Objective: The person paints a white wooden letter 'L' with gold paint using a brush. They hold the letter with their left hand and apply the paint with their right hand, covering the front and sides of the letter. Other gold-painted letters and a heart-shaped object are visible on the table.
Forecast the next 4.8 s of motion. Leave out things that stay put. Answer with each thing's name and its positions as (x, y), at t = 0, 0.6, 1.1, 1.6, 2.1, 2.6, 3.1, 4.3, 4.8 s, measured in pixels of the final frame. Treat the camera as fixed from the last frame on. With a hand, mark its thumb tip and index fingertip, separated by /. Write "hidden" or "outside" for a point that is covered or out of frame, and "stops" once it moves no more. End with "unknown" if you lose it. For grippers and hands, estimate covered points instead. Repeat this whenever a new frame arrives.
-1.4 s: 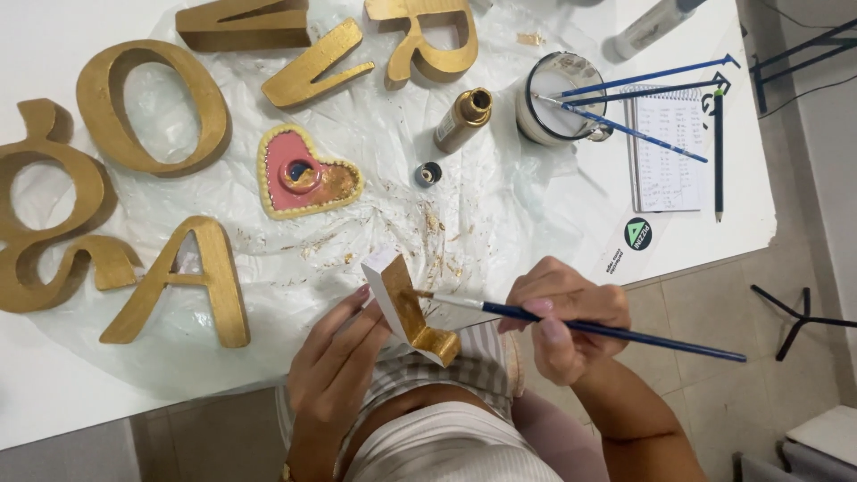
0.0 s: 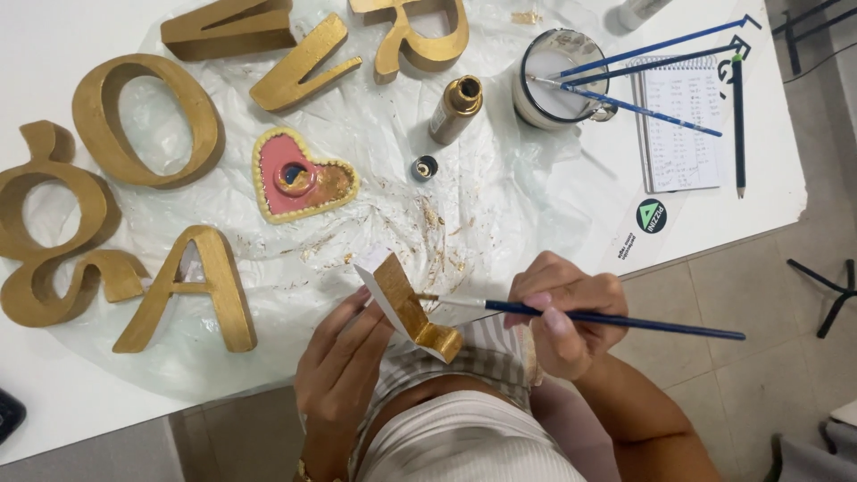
white and gold wooden letter L: (403, 309) (403, 307) (406, 309) (409, 309) (410, 308) (414, 309) (424, 313) (438, 324) (392, 293)
long dark blue paintbrush: (581, 316) (579, 330) (588, 322) (589, 320) (590, 337) (598, 330) (575, 267) (549, 216) (697, 224)
left hand: (393, 326)/(391, 321) (394, 323)/(392, 321) (393, 323)/(394, 322) (392, 320)/(395, 316) (392, 317)/(396, 314) (397, 313)/(396, 312) (398, 305)/(396, 309) (401, 303)/(403, 306) (390, 323)/(385, 324)
right hand: (543, 301)/(526, 308) (537, 319)/(537, 322) (550, 308)/(550, 313) (538, 305)/(537, 313) (526, 326)/(527, 332) (525, 325)/(527, 335) (506, 269)/(515, 288) (504, 240)/(513, 263) (672, 207)/(672, 224)

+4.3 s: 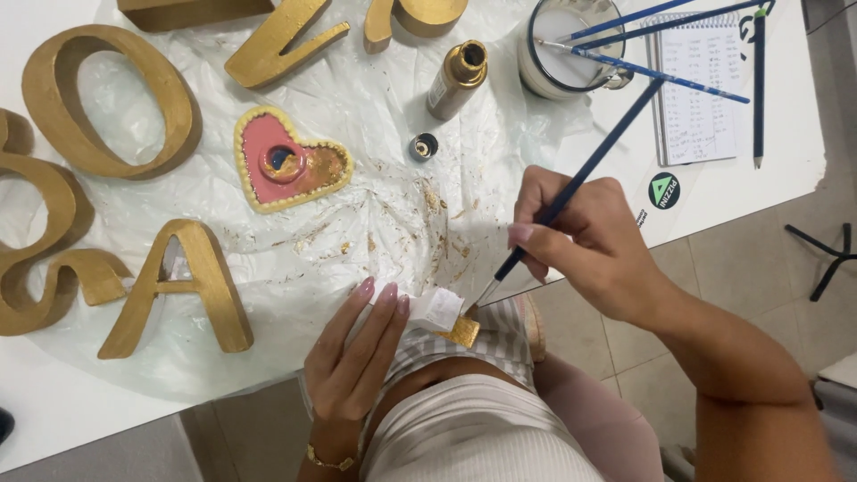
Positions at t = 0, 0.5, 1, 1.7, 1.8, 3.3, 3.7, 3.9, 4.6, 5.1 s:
white and gold wooden letter L: (442, 316) (392, 286) (394, 256) (436, 248) (435, 246) (428, 242) stops
long dark blue paintbrush: (561, 199) (730, 208) (647, 343) (642, 240) (648, 231) (523, 254) (524, 274) (580, 234) (533, 140) (540, 139)
left hand: (402, 295)/(404, 300) (391, 318)/(386, 320) (417, 325)/(406, 320) (418, 314)/(422, 292) (410, 315)/(420, 295) (411, 308)/(417, 296) (411, 309)/(419, 294) (407, 311)/(417, 294) (413, 307)/(417, 291) (415, 311)/(418, 293)
right hand: (512, 228)/(521, 252) (701, 189)/(701, 207) (636, 337)/(645, 333) (644, 242)/(622, 230) (650, 233)/(625, 219) (490, 228)/(478, 223) (488, 238)/(473, 243) (542, 216)/(526, 216) (500, 147)/(498, 153) (495, 147)/(499, 152)

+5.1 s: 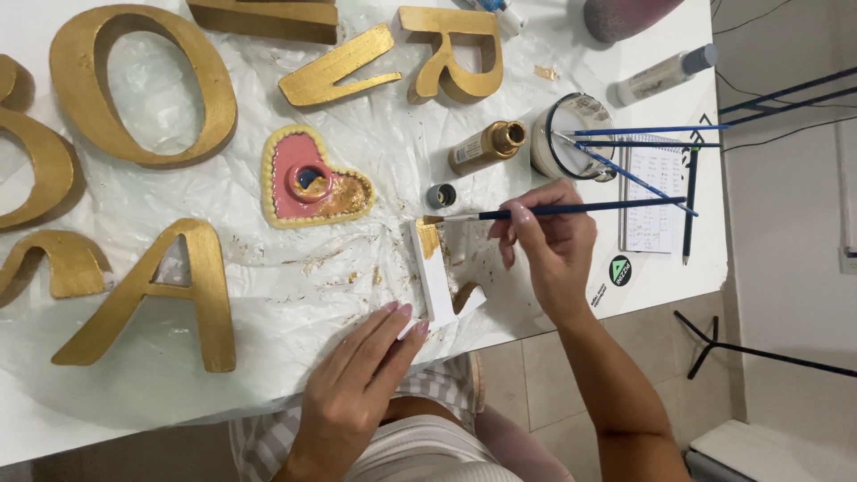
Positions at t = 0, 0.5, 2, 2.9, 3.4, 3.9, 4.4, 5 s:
long dark blue paintbrush: (554, 209) (556, 225) (530, 307) (529, 334) (575, 337) (550, 299) (617, 260) (617, 238)
right hand: (516, 207)/(515, 212) (509, 220)/(512, 223) (474, 271)/(465, 271) (477, 295)/(465, 291) (526, 301)/(509, 311) (502, 270)/(489, 264) (587, 265)/(562, 268) (572, 252)/(539, 264)

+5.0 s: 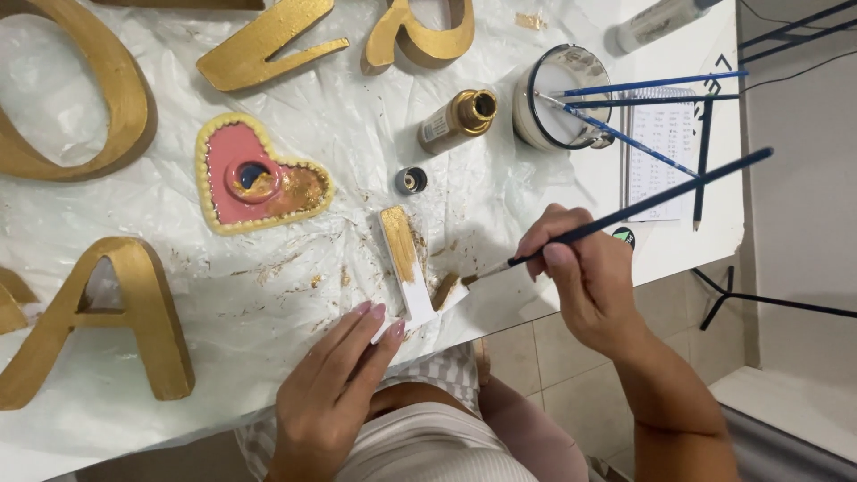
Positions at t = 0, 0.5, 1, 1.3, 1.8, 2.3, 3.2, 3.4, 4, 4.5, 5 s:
long dark blue paintbrush: (609, 220) (589, 225) (563, 218) (602, 226) (597, 250) (609, 290) (623, 247) (626, 256) (619, 254) (550, 193) (706, 224)
left hand: (394, 339)/(399, 329) (390, 340)/(398, 327) (391, 339)/(401, 328) (390, 340)/(404, 328) (380, 337)/(403, 330) (377, 344)/(401, 329) (386, 337)/(402, 331) stops
right hand: (557, 240)/(522, 252) (541, 245)/(507, 250) (520, 242)/(512, 254) (546, 249)/(531, 256) (532, 252)/(523, 259) (535, 291)/(528, 288) (564, 246)/(546, 256) (557, 255)/(543, 262) (555, 257)/(538, 266) (496, 223)/(480, 222) (652, 195)/(652, 189)

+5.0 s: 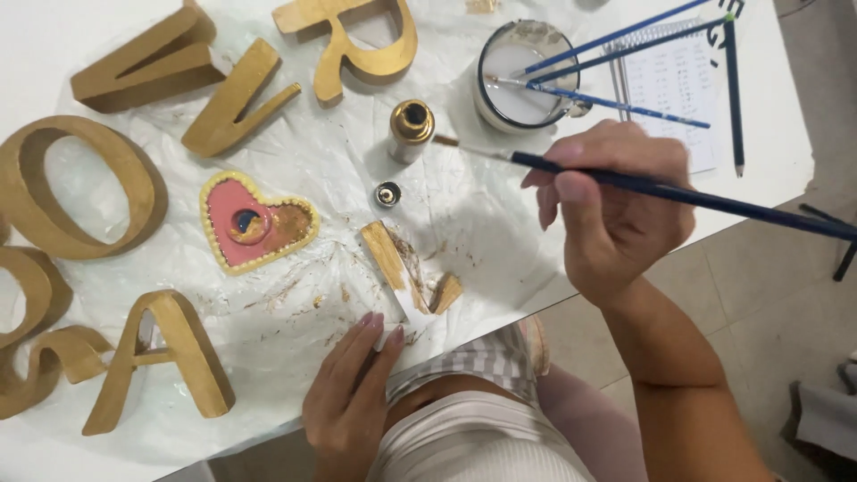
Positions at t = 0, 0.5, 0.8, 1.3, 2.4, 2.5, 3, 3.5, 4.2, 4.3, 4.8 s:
long dark blue paintbrush: (643, 187) (603, 133) (623, 170) (533, 236) (512, 228) (508, 222) (511, 198) (508, 194) (516, 202) (513, 219) (523, 227)
left hand: (389, 345)/(399, 337) (390, 348)/(394, 336) (390, 346)/(393, 335) (397, 347)/(393, 335) (397, 362)/(380, 340) (394, 364)/(380, 340) (393, 363)/(380, 339) (394, 360)/(380, 340) (391, 359)/(379, 338) (394, 359)/(380, 338) (399, 358)/(384, 339)
right hand: (578, 168)/(581, 161) (504, 119)/(499, 113) (554, 151)/(541, 146) (465, 284)/(454, 280) (436, 281)/(432, 272) (433, 268)/(429, 258) (437, 241)/(437, 237) (441, 240)/(441, 239) (444, 254)/(440, 257) (443, 267)/(442, 267) (450, 273)/(446, 271)

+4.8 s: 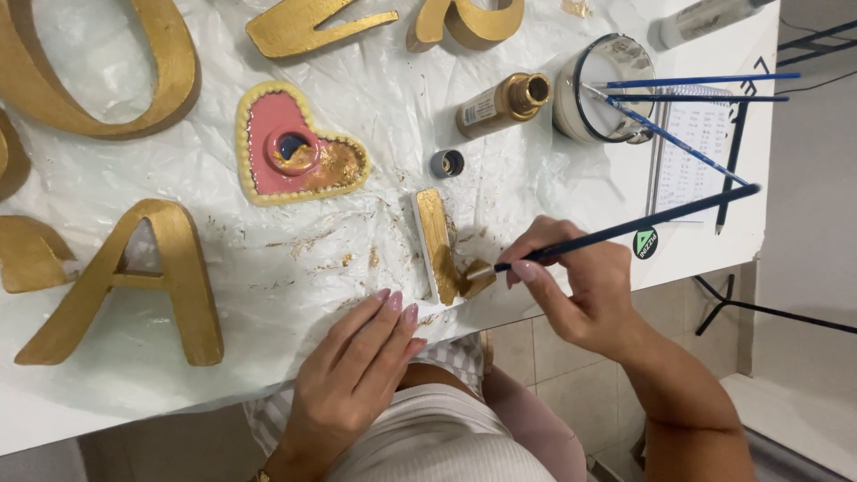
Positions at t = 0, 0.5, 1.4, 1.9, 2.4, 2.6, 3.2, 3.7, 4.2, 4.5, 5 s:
white and gold wooden letter L: (438, 253) (439, 253) (438, 253) (430, 279) (427, 282) (422, 283) (445, 259) (443, 255) stops
long dark blue paintbrush: (609, 233) (621, 243) (631, 250) (603, 221) (625, 211) (635, 206) (593, 227) (593, 159) (565, 204) (567, 199) (643, 190)
right hand: (521, 261)/(503, 258) (532, 269)/(515, 266) (544, 273)/(531, 267) (570, 230)/(561, 233) unknown

